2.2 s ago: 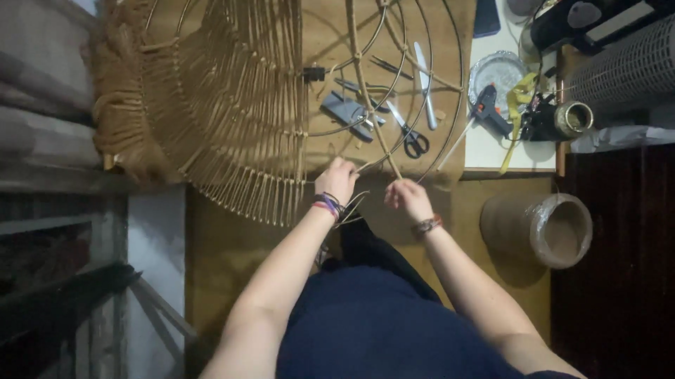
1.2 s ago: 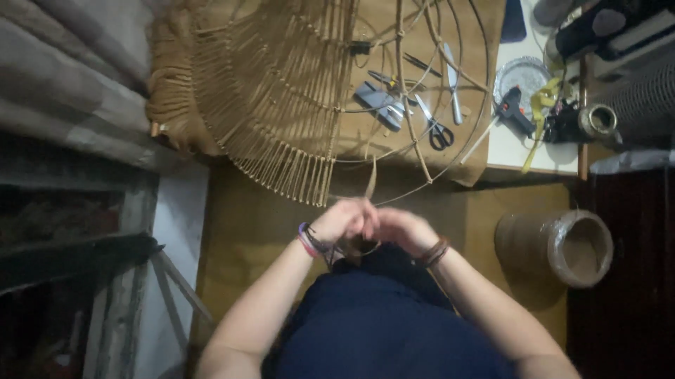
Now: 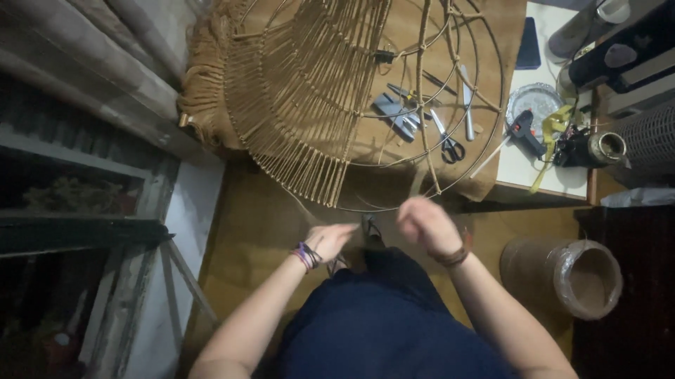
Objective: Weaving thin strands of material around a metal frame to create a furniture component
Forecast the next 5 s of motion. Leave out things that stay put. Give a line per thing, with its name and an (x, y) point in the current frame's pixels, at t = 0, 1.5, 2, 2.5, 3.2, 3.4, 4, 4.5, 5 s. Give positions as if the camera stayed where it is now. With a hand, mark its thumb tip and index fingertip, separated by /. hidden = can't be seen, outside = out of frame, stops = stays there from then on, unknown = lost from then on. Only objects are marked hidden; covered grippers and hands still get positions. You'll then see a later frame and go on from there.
loose tan weaving cord: (416, 187) (403, 204) (423, 162) (378, 174) (363, 200) (357, 243) (351, 239) (382, 202) (366, 229)
left hand: (346, 233)/(350, 231) (378, 191)/(379, 192) (420, 169)/(425, 156) (396, 209)/(404, 207) (351, 214)/(363, 222) (342, 227)/(339, 224) (329, 230)/(331, 230) (350, 229)/(361, 223) (358, 212)/(373, 191)
right hand: (409, 212)/(397, 216) (432, 196)/(422, 187) (420, 195)/(411, 183) (436, 171)/(411, 185) (384, 221)/(364, 215) (419, 183)/(390, 179) (396, 216)/(380, 215) (393, 223)/(379, 222) (380, 244)/(376, 245)

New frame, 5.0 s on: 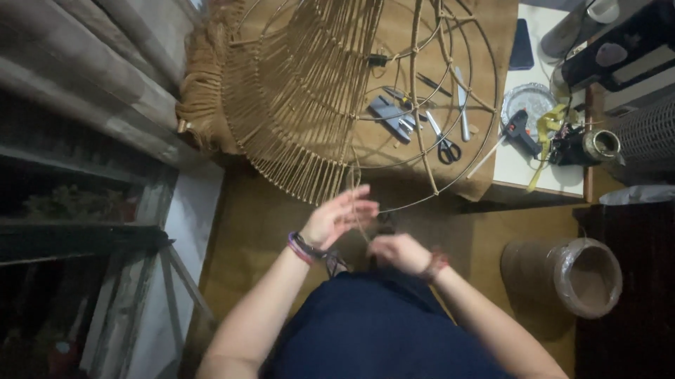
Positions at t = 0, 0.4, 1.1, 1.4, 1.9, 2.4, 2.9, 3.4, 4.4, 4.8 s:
loose tan weaving cord: (362, 230) (373, 188) (422, 179) (387, 196) (420, 139) (412, 167) (388, 223) (383, 201) (376, 248) (369, 242)
left hand: (353, 213)/(367, 192) (356, 210)/(369, 199) (393, 194)/(406, 190) (381, 172)/(379, 175) (418, 124)/(414, 124) (386, 165)/(403, 176) (373, 230)/(379, 243) (360, 225)/(371, 222) (365, 201)/(380, 191) (363, 201)/(380, 189)
right hand: (375, 245)/(372, 246) (389, 233)/(383, 234) (404, 206)/(392, 208) (430, 185)/(419, 189) (441, 151)/(428, 152) (401, 205)/(397, 207) (406, 197)/(384, 208) (393, 221)/(384, 228) (390, 245)/(390, 245) (374, 249)/(376, 249)

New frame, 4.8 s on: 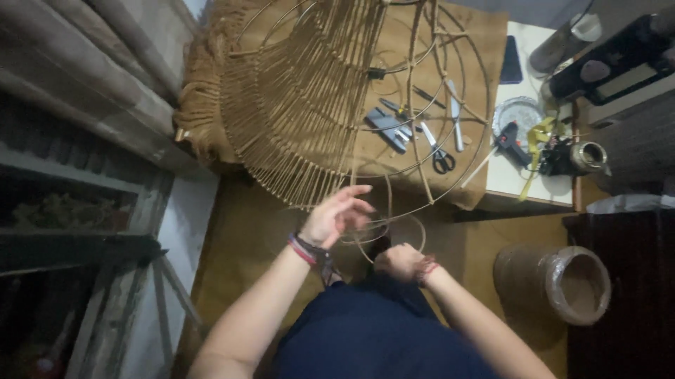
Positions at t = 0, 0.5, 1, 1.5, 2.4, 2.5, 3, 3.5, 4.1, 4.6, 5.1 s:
loose tan weaving cord: (364, 251) (381, 207) (367, 198) (385, 216) (384, 146) (374, 214) (363, 254) (377, 247) (372, 240) (368, 190) (376, 239)
left hand: (359, 211)/(375, 199) (368, 234)/(380, 241) (361, 224)/(376, 220) (331, 214)/(330, 209) (390, 177)/(406, 166) (377, 157)/(398, 152) (371, 193)/(391, 192) (366, 263)/(368, 268) (368, 227)/(382, 218) (362, 218)/(371, 207) (364, 245)/(373, 248)
right hand: (369, 257)/(371, 258) (382, 249)/(375, 248) (387, 227)/(374, 222) (409, 184)/(413, 179) (400, 185)/(395, 190) (385, 227)/(388, 227) (384, 249)/(383, 252) (390, 229)/(378, 239) (377, 271)/(377, 274) (381, 249)/(372, 253) (397, 222)/(377, 228)

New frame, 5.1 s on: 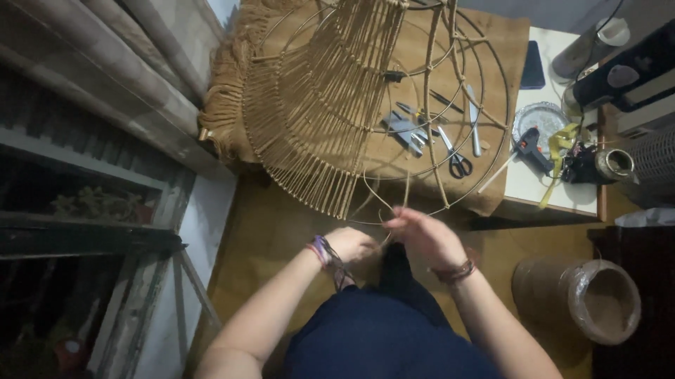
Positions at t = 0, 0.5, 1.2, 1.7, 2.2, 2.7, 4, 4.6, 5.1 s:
loose tan weaving cord: (387, 238) (384, 211) (393, 187) (414, 188) (393, 176) (397, 184) (437, 176) (383, 182) (320, 191)
black binder clip: (393, 76) (393, 76) (393, 76) (392, 82) (464, 51) (449, 52) (447, 61) stops
left hand: (375, 244)/(384, 248) (373, 214)/(381, 211) (366, 170)/(379, 159) (400, 139)/(405, 144) (370, 136)/(379, 150) (375, 132)/(378, 134) (416, 145)/(414, 140) (378, 140)/(383, 143) (365, 190)/(377, 204)
right hand: (408, 222)/(388, 227) (414, 217)/(403, 224) (398, 222)/(398, 220) (393, 81)/(400, 69) (465, 53)/(463, 38) (455, 49)/(450, 41) (384, 124)/(391, 129) (395, 174)/(387, 182) (378, 229)/(381, 236)

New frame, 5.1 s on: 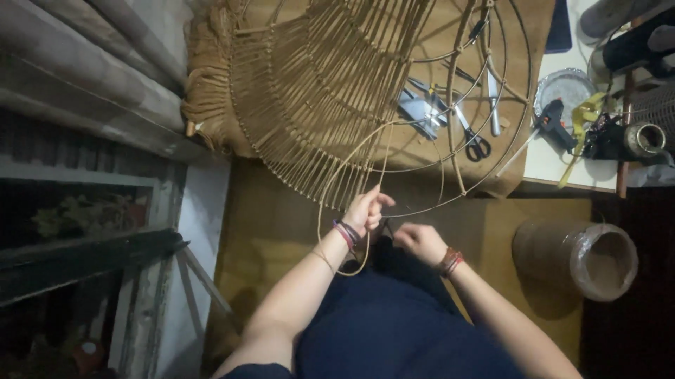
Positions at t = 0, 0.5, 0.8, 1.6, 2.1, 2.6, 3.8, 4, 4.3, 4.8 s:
loose tan weaving cord: (329, 189) (358, 255) (375, 309) (373, 250) (379, 228) (360, 291) (378, 184) (385, 229) (399, 257) (384, 238)
left hand: (378, 185)/(392, 200) (374, 187)/(379, 192) (389, 200)/(383, 214) (382, 197)/(383, 205) (378, 193)/(380, 207) (382, 189)/(393, 213) (391, 211)/(378, 212) (381, 191)/(389, 209) (380, 191)/(372, 199) (371, 179)/(372, 177)
right hand: (396, 231)/(400, 237) (361, 181)/(364, 185) (400, 237)/(403, 235) (392, 226)/(393, 224) (388, 235)/(390, 232) (399, 241)/(399, 234) (433, 169)/(414, 168) (399, 237)/(400, 239) (429, 164)/(408, 161) (417, 196)/(409, 173)

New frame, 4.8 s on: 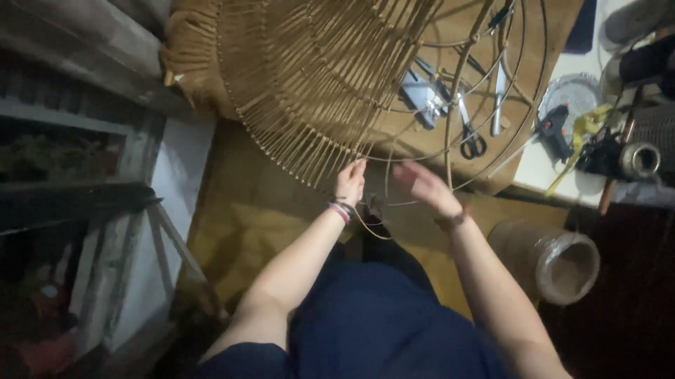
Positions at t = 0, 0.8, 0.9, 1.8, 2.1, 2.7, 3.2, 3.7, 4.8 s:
loose tan weaving cord: (369, 226) (373, 166) (373, 166) (387, 221) (397, 203) (386, 204) (398, 210) (367, 223) (388, 232)
left hand: (365, 163)/(367, 162) (364, 166)/(368, 173) (364, 165)/(369, 174) (369, 166)/(377, 167) (353, 204)/(359, 208) (357, 229)/(342, 233) (359, 217)/(356, 244) (355, 213)/(370, 239) (369, 223)/(367, 247)
right hand: (411, 190)/(406, 163) (397, 172)/(390, 165) (387, 163)/(383, 159) (426, 221)/(422, 226) (421, 259)/(412, 262) (385, 228)/(386, 225) (379, 261)/(383, 259) (373, 271)/(378, 272) (389, 279)/(387, 279)

